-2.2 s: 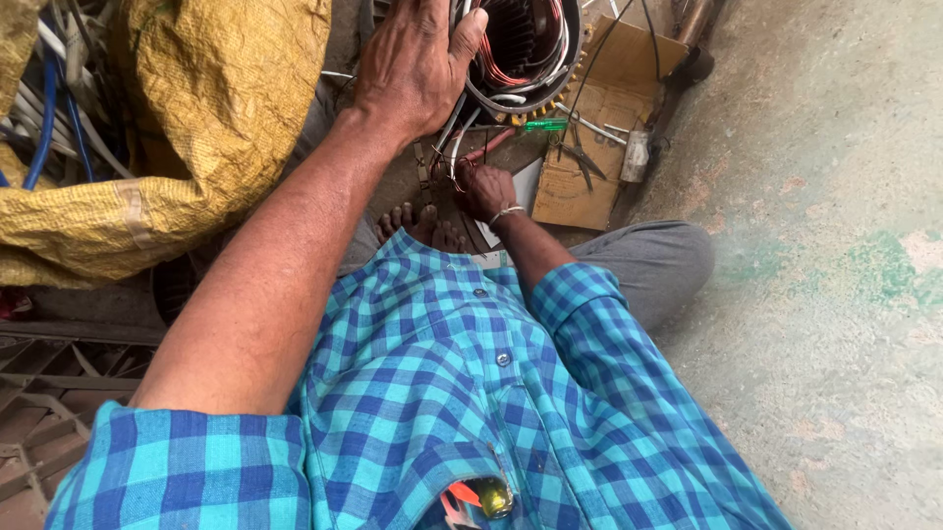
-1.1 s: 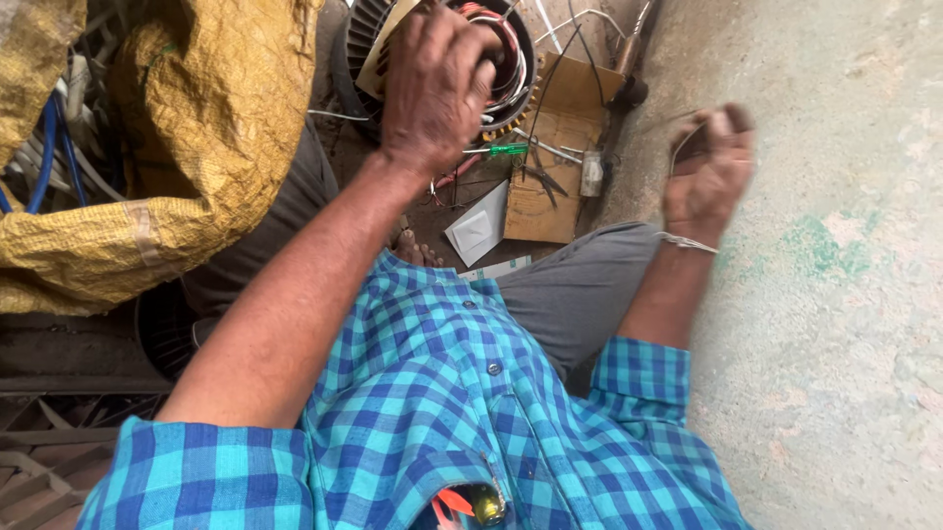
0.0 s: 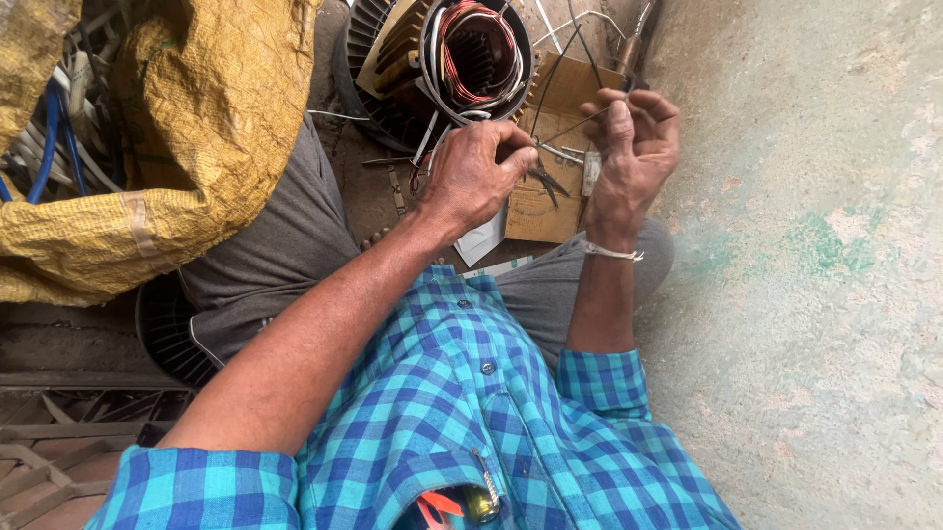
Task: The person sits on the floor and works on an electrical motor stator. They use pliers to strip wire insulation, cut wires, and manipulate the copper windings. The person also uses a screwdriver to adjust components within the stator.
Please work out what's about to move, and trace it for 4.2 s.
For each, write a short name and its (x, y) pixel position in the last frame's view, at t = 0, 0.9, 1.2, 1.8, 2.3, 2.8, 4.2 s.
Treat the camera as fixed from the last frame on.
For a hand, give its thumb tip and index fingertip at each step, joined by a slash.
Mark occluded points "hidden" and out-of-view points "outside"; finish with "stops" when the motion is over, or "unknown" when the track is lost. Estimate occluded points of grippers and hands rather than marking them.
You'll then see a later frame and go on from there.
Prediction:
motor stator with copper windings: (460, 59) (448, 30) (444, 28) (444, 29) (443, 29) (442, 29) (452, 42)
thin black insulation sleeve: (578, 124) (542, 63) (537, 62) (535, 67) (534, 63) (533, 63) outside
left hand: (532, 154)/(534, 154) (510, 90)/(515, 76) (508, 89)/(515, 76) (506, 88)/(511, 75) (506, 88)/(512, 76) (505, 86)/(509, 78) outside
right hand: (620, 110)/(628, 102) (563, 57)/(561, 46) (560, 63)/(559, 54) (558, 65)/(559, 53) (541, 70)/(537, 63) (534, 73)/(534, 73) outside

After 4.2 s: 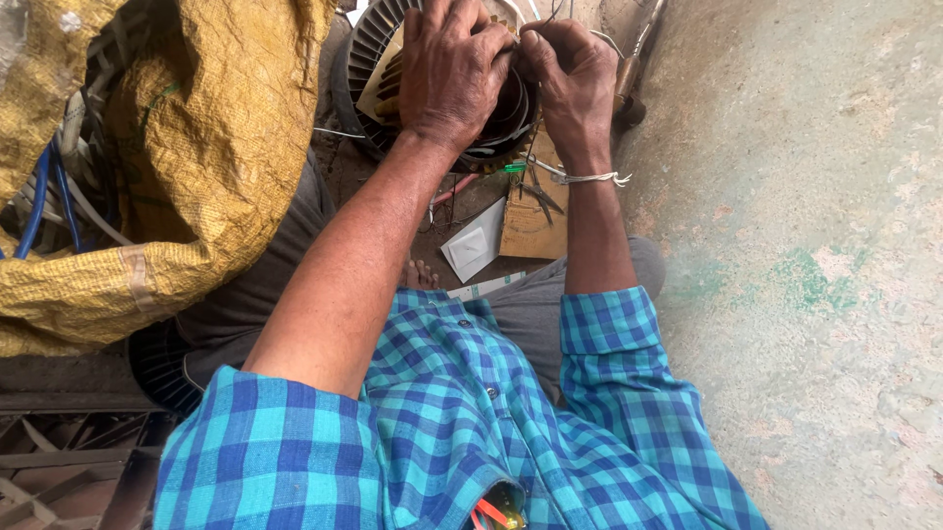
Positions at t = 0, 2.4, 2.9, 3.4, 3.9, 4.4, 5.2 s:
motor stator with copper windings: (479, 91) hidden (483, 87) (497, 93) (496, 97) (497, 101) (485, 104)
metal scissors: (547, 205) (547, 205) (552, 187) (680, 187) (745, 257) (776, 278) (590, 171)
thin black insulation sleeve: (533, 32) hidden hidden hidden hidden hidden (508, 23)
right hand: (524, 35)/(522, 33) (561, 172)/(566, 168) (534, 193)/(544, 197) (631, 180)/(628, 178) (625, 216)/(618, 200) (559, 220)/(564, 187) (485, 191)/(484, 145)

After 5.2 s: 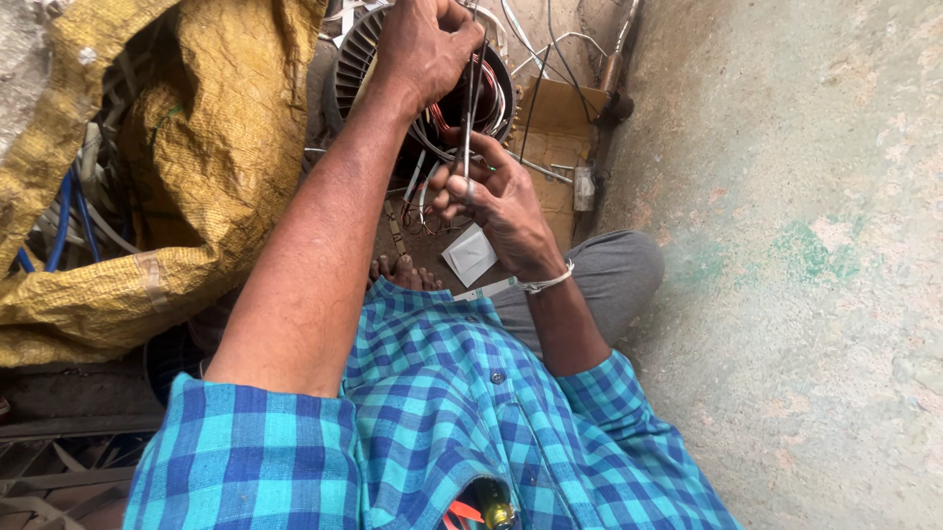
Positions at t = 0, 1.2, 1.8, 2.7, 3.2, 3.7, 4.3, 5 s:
motor stator with copper windings: (454, 96) (451, 94) (458, 95) hidden hidden (438, 90) (428, 86) (429, 88)
metal scissors: (471, 118) (476, 84) (645, 110) (577, 139) (572, 127) (566, 114) (579, 40) (565, 41)
thin black insulation sleeve: hidden hidden hidden hidden (459, 175) (482, 130) outside outside
right hand: (453, 180)/(452, 136) (452, 133)/(460, 90) (584, 143)/(625, 102) (552, 131)/(535, 147) (447, 193)/(453, 197) (527, 121)/(528, 131) (520, 5)/outside (510, 2)/outside

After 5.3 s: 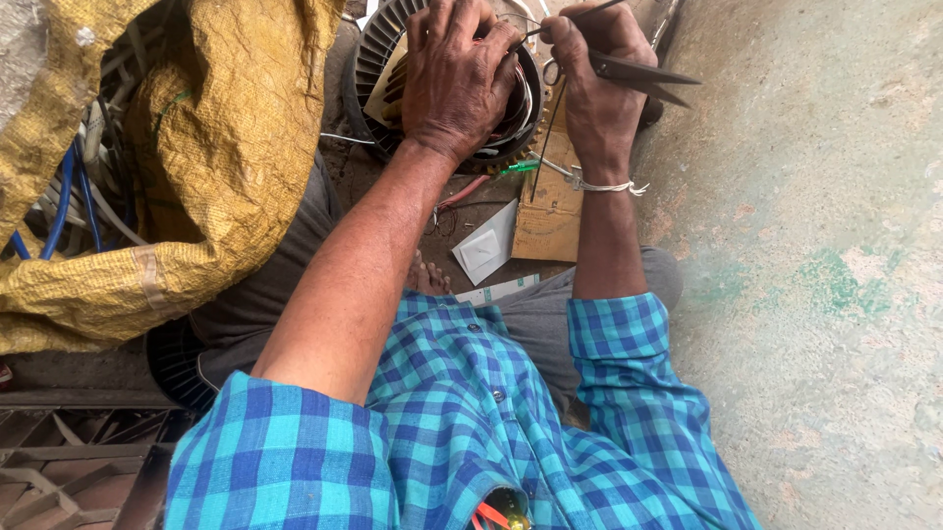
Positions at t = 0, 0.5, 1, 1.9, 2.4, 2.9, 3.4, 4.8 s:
metal scissors: (619, 71) (602, 52) (601, 52) (582, 56) (568, 56) (546, 58) (543, 53) (569, 50)
thin black insulation sleeve: (578, 15) (537, 28) (553, 13) (558, 10) (564, 9) (549, 8) stops
left hand: (519, 53)/(512, 37) (519, 54)/(506, 40) (515, 58)/(503, 48) (510, 64)/(502, 47) (514, 62)/(502, 42) (515, 63)/(498, 38) (509, 64)/(497, 27) (511, 63)/(495, 11)
right hand: (556, 24)/(562, 21) (535, 19)/(545, 19) (535, 23)/(543, 24) (524, 43)/(524, 36) (523, 47)/(526, 43) (513, 43)/(539, 56) (513, 38)/(540, 48) (533, 42)/(526, 36)

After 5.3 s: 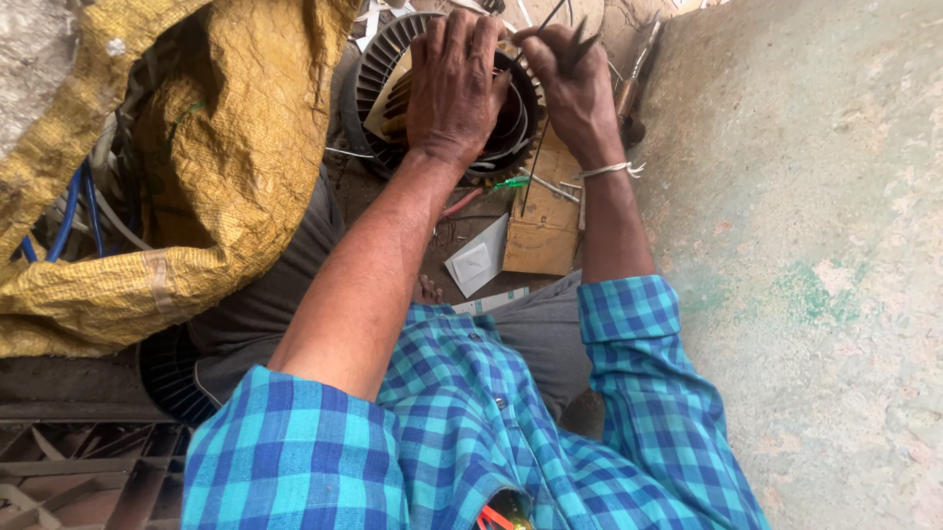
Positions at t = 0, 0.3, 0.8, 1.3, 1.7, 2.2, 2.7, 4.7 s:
metal scissors: (575, 53) (523, 67) (640, 133) (566, 211) (527, 195) (504, 172) (513, 123) (543, 152)
thin black insulation sleeve: (544, 24) (529, 24) (533, 37) (539, 37) (507, 34) (487, 37) (488, 37) hidden
left hand: (506, 72)/(493, 26) (498, 75)/(496, 25) (508, 83)/(497, 58) (543, 52)/(522, 41) (520, 54)/(511, 44) (506, 60)/(501, 45) (513, 61)/(504, 42) unknown
right hand: (530, 46)/(522, 44) (510, 59)/(522, 59) (605, 133)/(584, 141) (526, 236)/(533, 211) (510, 249)/(513, 210) (481, 232)/(481, 184) (489, 175)/(494, 138) (529, 157)/(534, 156)

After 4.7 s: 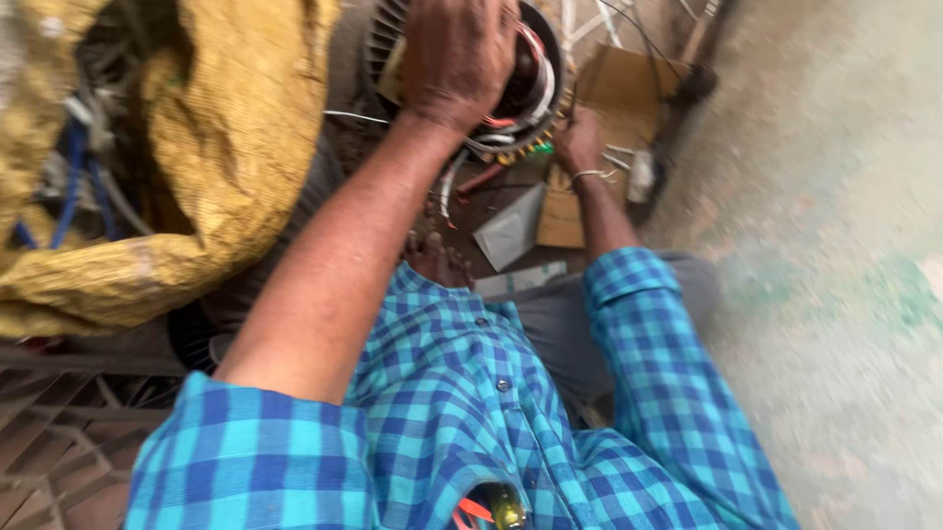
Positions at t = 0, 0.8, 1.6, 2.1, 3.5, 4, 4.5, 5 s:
motor stator with copper windings: hidden (487, 68) (516, 79) stops
metal scissors: (572, 115) (725, 49) (857, 131) (759, 134) (711, 147) stops
white insulation sleeve: (616, 159) (661, 73) outside (811, 116) (867, 128) (813, 126) (771, 124) (771, 135)
right hand: (555, 121)/(561, 120) (672, 41)/(663, 55) (866, 77)/(829, 99) (744, 99)/(716, 85) (674, 102)/(658, 102) (668, 102)/(651, 102) (662, 109)/(648, 96) (676, 104)/(663, 98)

